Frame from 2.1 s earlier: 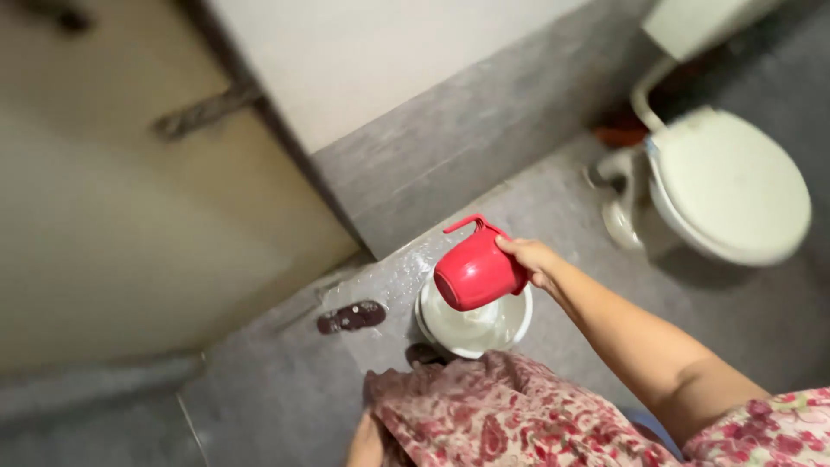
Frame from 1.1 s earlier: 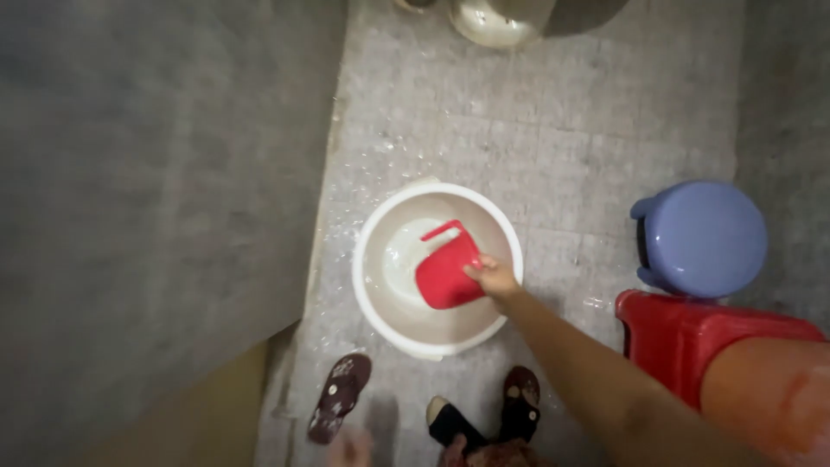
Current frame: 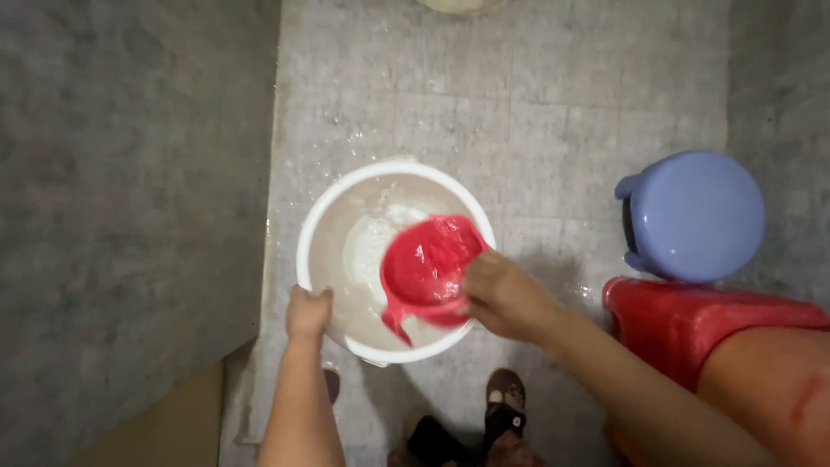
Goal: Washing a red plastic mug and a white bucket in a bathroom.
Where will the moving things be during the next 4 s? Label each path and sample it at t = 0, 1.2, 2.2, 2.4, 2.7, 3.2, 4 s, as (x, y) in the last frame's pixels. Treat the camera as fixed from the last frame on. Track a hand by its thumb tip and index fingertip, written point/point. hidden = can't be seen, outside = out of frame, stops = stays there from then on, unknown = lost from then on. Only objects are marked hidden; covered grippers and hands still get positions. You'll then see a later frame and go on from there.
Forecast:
red plastic mug: (433, 270) (551, 455) (356, 408) (332, 387) (406, 350) (459, 282) (459, 421)
white plastic bucket: (393, 262) (409, 300) (428, 263) (498, 311) hidden hidden (568, 278)
left hand: (329, 290)/(302, 284) (555, 413)/(496, 383) (362, 466)/(346, 436) (346, 437)/(337, 417) (396, 389)/(401, 379) (452, 345)/(450, 332) outside/(424, 466)
right hand: (469, 303)/(469, 293) (527, 232)/(510, 234) (495, 306)/(486, 306) (547, 309)/(518, 308) (701, 440)/(653, 418) unknown

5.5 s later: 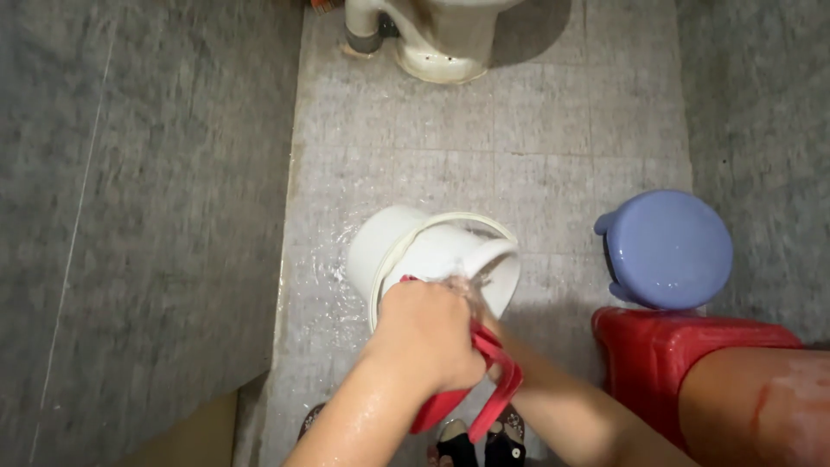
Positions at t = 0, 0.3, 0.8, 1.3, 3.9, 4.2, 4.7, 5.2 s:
red plastic mug: (456, 376) (462, 368) (330, 425) (327, 403) outside outside outside outside
white plastic bucket: (434, 259) (439, 252) (460, 311) (433, 280) (518, 268) stops
left hand: (473, 356)/(442, 341) (468, 306)/(442, 302) (290, 429)/(272, 401) (289, 418)/(272, 411) unknown
right hand: (461, 250)/(428, 266) (459, 273)/(444, 280) (536, 328)/(527, 316) (501, 288)/(494, 278) outside outside outside outside

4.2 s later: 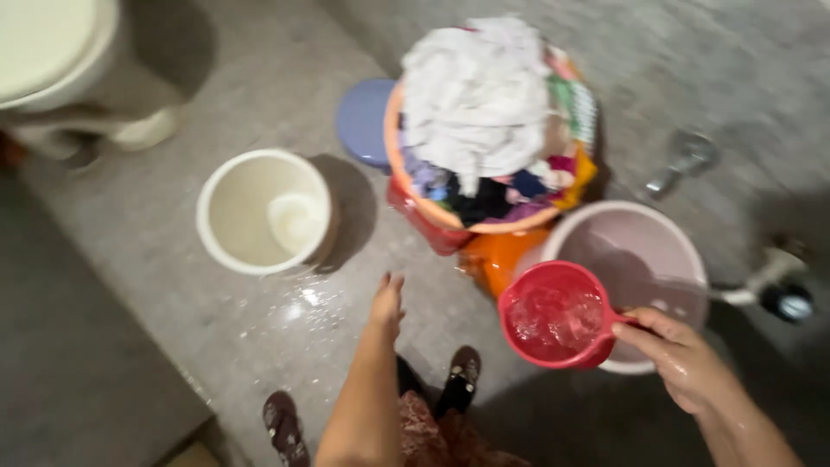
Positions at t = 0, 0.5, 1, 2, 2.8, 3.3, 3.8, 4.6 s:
red plastic mug: (558, 315) (244, 236) (257, 293) (193, 279) (105, 385) (59, 375) (322, 373) (537, 337)
white plastic bucket: (270, 213) (270, 213) (270, 213) (297, 217) (298, 256) (260, 263) (437, 321) (584, 452)
pale pink plastic bucket: (622, 283) (622, 283) (622, 283) (622, 283) (622, 283) (622, 283) (622, 283) (605, 275)
left hand: (402, 279)/(388, 274) (260, 212)/(260, 197) (296, 329)/(278, 313) (264, 285)/(256, 292) (110, 418)/(79, 420) (101, 374)/(103, 351) (336, 300)/(306, 317) (531, 279)/(504, 278)
right hand: (621, 333)/(612, 322) (369, 262)/(370, 253) (393, 257)/(382, 270) (341, 268)/(340, 270) (382, 249)/(374, 239) (358, 265)/(352, 256) (457, 394)/(447, 383) outside

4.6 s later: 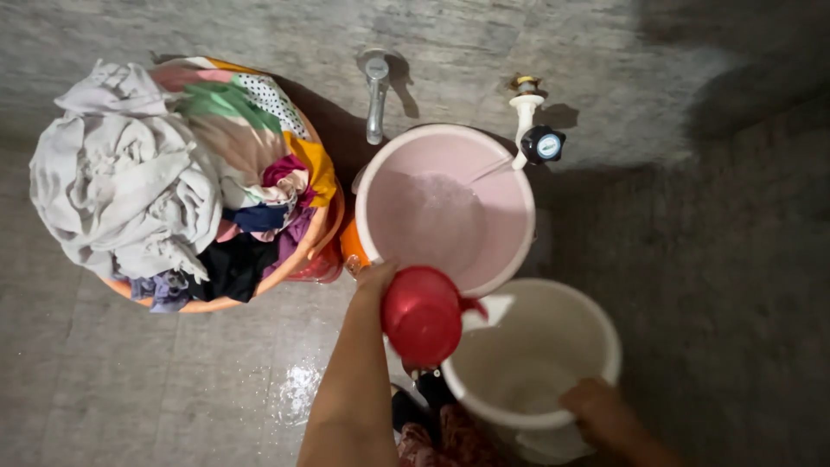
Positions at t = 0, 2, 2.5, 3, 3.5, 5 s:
red plastic mug: (423, 315) (303, 404) (236, 431) (252, 452) (289, 394) (289, 394)
white plastic bucket: (532, 363) (424, 227) (433, 223) (444, 225) (434, 228) (434, 228)
pale pink plastic bucket: (445, 211) (175, 434) (313, 333) stops
left hand: (397, 259)/(382, 272) (255, 415)/(256, 415) (244, 422)/(246, 430) (301, 419)/(293, 423) (400, 219)/(418, 217) (451, 225)/(416, 212)
right hand: (567, 420)/(564, 414) (421, 304)/(435, 287) (423, 296)/(434, 281) (428, 278)/(435, 276) (484, 178)/(484, 178) (478, 160)/(477, 163)

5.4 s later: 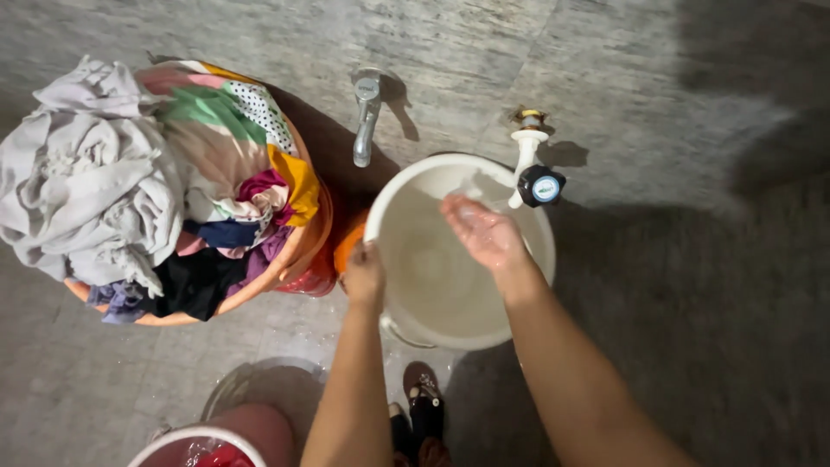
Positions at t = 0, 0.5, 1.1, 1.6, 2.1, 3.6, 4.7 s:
white plastic bucket: (459, 252) (480, 280) (455, 262) (437, 275) (445, 282) (452, 249) (476, 271)
left hand: (368, 244)/(368, 242) (491, 270)/(484, 251) (475, 236)/(478, 225) (470, 331)/(461, 310) (474, 222)/(464, 205) (413, 218)/(400, 207) (468, 233)/(453, 213)
right hand: (475, 205)/(462, 200) (496, 267)/(487, 258) (478, 303)/(467, 283) (493, 177)/(481, 179) (475, 227)/(465, 225) (522, 173)/(518, 174) (470, 319)/(468, 299)

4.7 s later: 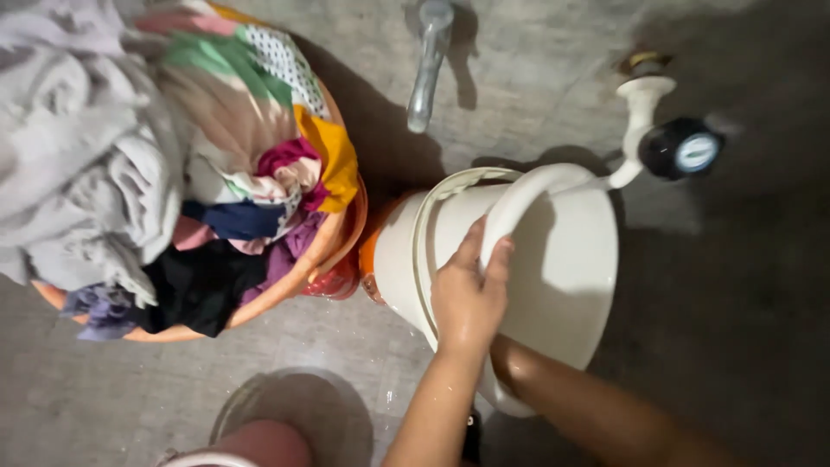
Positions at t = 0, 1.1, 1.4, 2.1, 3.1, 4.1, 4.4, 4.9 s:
white plastic bucket: (499, 279) (508, 252) (531, 295) (423, 447) (545, 264) (478, 276) (500, 270) (485, 291)
right hand: (490, 333)/(487, 309) (560, 254)/(567, 239) (595, 308)/(586, 284) (360, 391)/(360, 388) (550, 364)/(550, 354) (547, 178)/(545, 179) (559, 257)/(539, 237) (521, 183)/(517, 188)

